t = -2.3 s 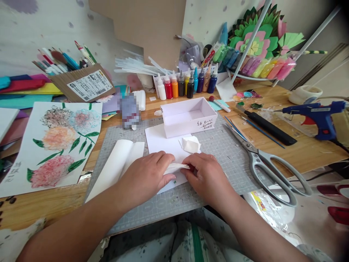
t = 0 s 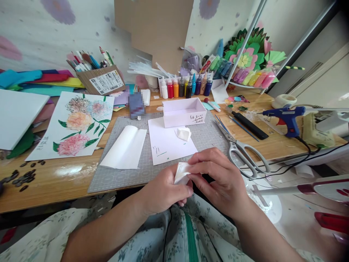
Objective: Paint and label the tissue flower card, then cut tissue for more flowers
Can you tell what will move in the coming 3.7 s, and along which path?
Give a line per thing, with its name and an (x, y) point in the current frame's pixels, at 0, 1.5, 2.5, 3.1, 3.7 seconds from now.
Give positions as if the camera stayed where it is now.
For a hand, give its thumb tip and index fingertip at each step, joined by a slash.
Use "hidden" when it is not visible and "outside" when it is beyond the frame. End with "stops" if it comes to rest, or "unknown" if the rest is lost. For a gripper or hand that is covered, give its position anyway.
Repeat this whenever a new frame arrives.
folded white tissue strip: (182, 173) (184, 173) (185, 175) (184, 171) (171, 156)
left hand: (194, 191)/(192, 185) (190, 179)/(196, 181) (189, 180)/(198, 168) (193, 175)/(196, 182) (167, 157)/(167, 157)
right hand: (193, 174)/(190, 175) (192, 175)/(190, 174) (198, 170)/(196, 170) (188, 168)/(183, 160) (185, 154)/(181, 155)

